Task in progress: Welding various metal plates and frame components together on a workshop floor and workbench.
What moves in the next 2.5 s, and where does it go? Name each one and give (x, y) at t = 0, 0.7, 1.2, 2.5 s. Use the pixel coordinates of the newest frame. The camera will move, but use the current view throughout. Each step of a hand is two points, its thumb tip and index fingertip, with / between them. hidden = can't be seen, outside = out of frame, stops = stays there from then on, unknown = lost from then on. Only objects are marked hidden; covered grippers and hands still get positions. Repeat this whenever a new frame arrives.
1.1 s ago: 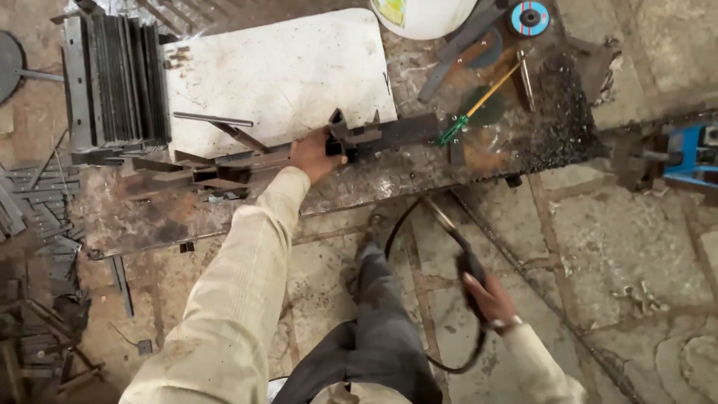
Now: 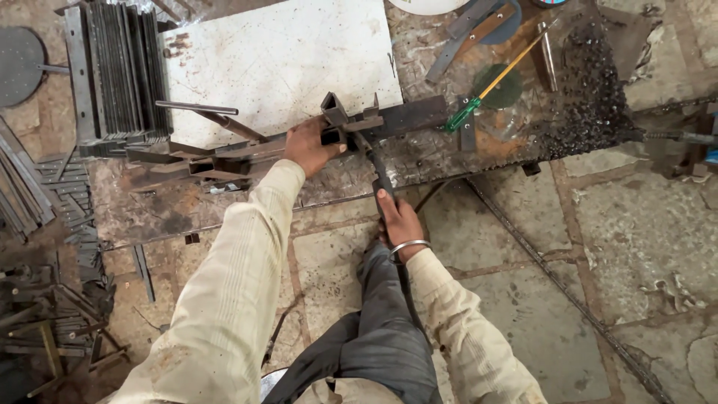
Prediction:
left hand: (344, 148)/(330, 127) (344, 148)/(333, 127) (345, 147)/(336, 129) (351, 146)/(345, 128)

